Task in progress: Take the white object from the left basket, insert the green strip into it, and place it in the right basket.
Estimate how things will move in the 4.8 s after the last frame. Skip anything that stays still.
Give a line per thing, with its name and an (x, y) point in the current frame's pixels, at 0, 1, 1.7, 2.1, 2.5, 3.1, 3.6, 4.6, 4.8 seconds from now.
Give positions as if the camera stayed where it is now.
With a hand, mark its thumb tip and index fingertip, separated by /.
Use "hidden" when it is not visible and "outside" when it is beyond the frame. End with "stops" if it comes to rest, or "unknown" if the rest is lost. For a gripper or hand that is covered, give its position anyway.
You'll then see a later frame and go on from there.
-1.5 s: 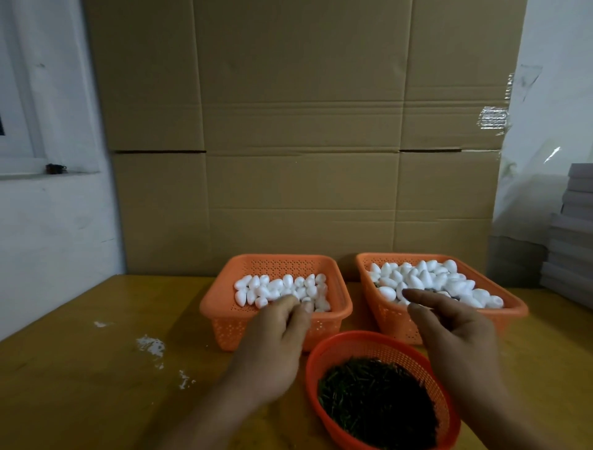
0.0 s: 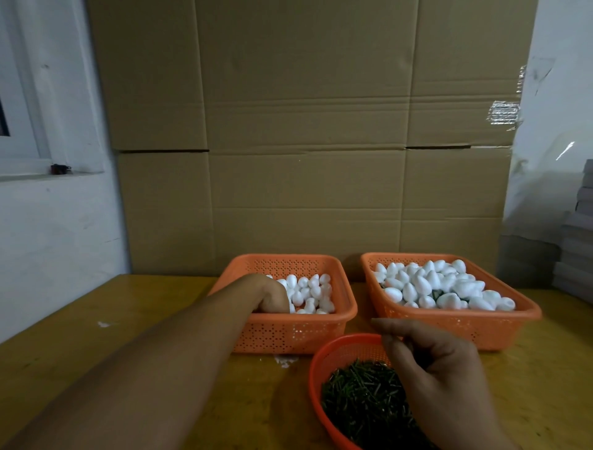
white foam bud: hidden hidden (349, 318) (345, 330) (330, 332) (321, 335) (326, 344) (329, 351) (334, 355)
thin green strip: hidden hidden hidden hidden hidden (354, 354) (342, 344) (341, 351) hidden
left hand: (290, 321)/(292, 299) (293, 308)/(295, 299) (345, 310)/(360, 305) (353, 345)/(361, 323) (337, 327)/(335, 327) (315, 304)/(337, 351) (322, 310)/(333, 359) (332, 311)/(336, 376) (334, 315)/(334, 384)
right hand: (381, 340)/(365, 332) (376, 349)/(360, 339) (352, 402)/(355, 379) (354, 421)/(361, 399) (367, 403)/(363, 403) (361, 349)/(363, 359) (358, 355)/(349, 341) (343, 358)/(338, 340) (344, 360)/(344, 354)

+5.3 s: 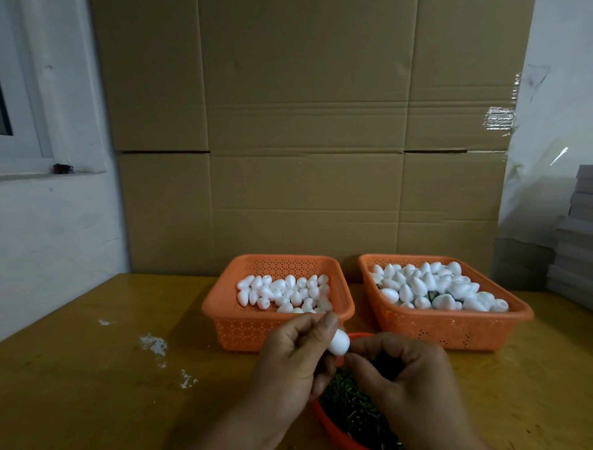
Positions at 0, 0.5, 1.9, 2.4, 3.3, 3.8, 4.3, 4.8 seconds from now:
white foam bud: (337, 341) (336, 331) (414, 270) (433, 279) hidden hidden hidden hidden
left hand: (336, 320)/(348, 341) (345, 328)/(353, 345) (336, 325)/(352, 337) (335, 325)/(347, 335) (271, 276)/(287, 279) (284, 305)/(296, 295) (294, 309)/(293, 306) (296, 290)/(306, 283)
right hand: (346, 363)/(338, 349) (342, 359)/(340, 353) (418, 285)/(415, 283) (439, 286)/(441, 303) (426, 295)/(418, 286) (392, 332)/(384, 329) (388, 342)/(380, 336) (388, 344)/(382, 338)

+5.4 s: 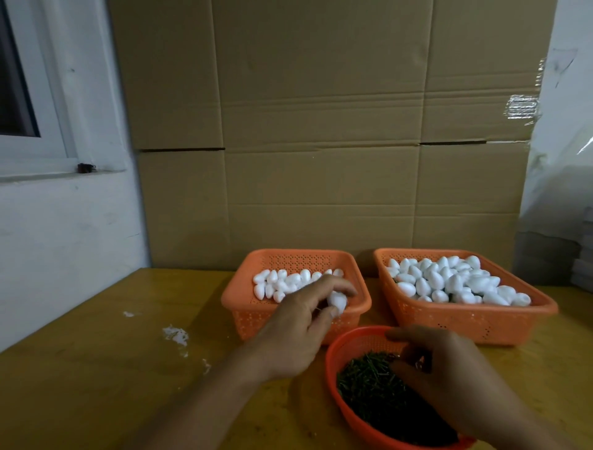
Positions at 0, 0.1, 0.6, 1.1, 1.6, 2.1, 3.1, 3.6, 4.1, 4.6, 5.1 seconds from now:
white foam bud: (337, 302) (344, 320) (354, 331) (342, 325) (336, 323) (337, 327) (347, 344) (352, 325) (351, 322) (459, 259) hidden
thin green strip: hidden hidden hidden hidden hidden (361, 330) (357, 347) hidden hidden hidden hidden
left hand: (340, 306)/(358, 294) (347, 318)/(366, 312) (365, 340)/(369, 324) (339, 318)/(357, 319) (334, 306)/(351, 317) (336, 305)/(354, 325) (352, 319)/(352, 351) (360, 322)/(366, 344) (363, 323)/(365, 346) (347, 323)/(365, 334) (354, 326)/(363, 344)
right hand: (389, 369)/(377, 337) (388, 379)/(379, 370) (365, 406)/(380, 395) (369, 377)/(383, 376) (368, 344)/(372, 349) (380, 342)/(370, 327) (355, 365)/(353, 360) (361, 349)/(360, 348) (365, 345)/(358, 349) (468, 267)/(460, 268) (467, 280)/(471, 291)

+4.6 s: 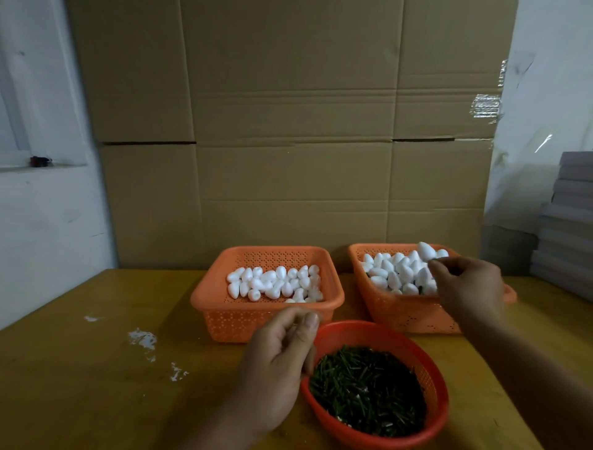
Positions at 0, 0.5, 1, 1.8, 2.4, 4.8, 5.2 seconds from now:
left hand: (315, 319)/(333, 329) (322, 322)/(332, 339) (310, 313)/(294, 351) (279, 303)/(267, 296) (300, 308)/(297, 289) (299, 299)/(321, 314) unknown
right hand: (435, 260)/(429, 261) (435, 273)/(439, 283) (430, 257)/(421, 253) (363, 341)/(360, 339) (352, 350)/(351, 348) (344, 361)/(358, 362) (331, 360)/(346, 340)

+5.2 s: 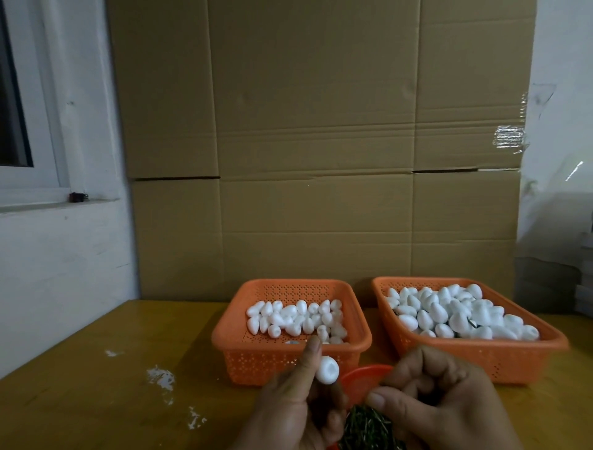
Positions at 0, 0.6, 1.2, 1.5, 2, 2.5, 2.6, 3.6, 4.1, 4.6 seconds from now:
white foam bud: (334, 373) (340, 386) (344, 395) (346, 396) (355, 388) (347, 375) (348, 375) (347, 374) (358, 364) (452, 296)
thin green strip: (361, 403) (361, 390) (358, 397) (358, 397) hidden hidden hidden hidden hidden hidden
right hand: (367, 420)/(382, 396) (366, 412)/(370, 401) (362, 405)/(350, 394) (359, 409)/(361, 397) (365, 404)/(357, 399) (363, 400)/(362, 405) (363, 401)/(362, 406) (356, 399)/(355, 404) (370, 395)/(360, 397) (463, 305)/(457, 317)

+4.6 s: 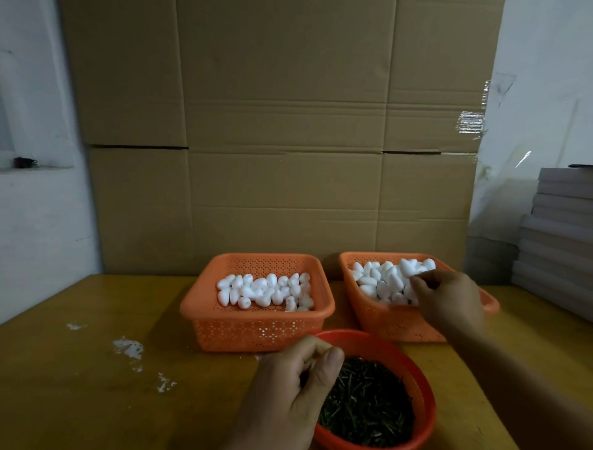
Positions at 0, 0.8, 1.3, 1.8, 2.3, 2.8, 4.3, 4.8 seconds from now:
white foam bud: hidden hidden hidden hidden hidden hidden (326, 342) (320, 353)
left hand: (341, 353)/(344, 364) (345, 361)/(335, 377) (292, 304)/(287, 312) (270, 308)/(255, 300) (270, 323)/(273, 284) (271, 312)/(266, 307) (337, 345)/(335, 346) (322, 332)/(324, 341)
right hand: (417, 276)/(411, 286) (416, 264)/(417, 269) (348, 330)/(350, 343) (331, 355)/(331, 355) (332, 358)/(333, 359) (332, 355)/(335, 357) (344, 401)/(341, 380) (339, 393)/(336, 362)

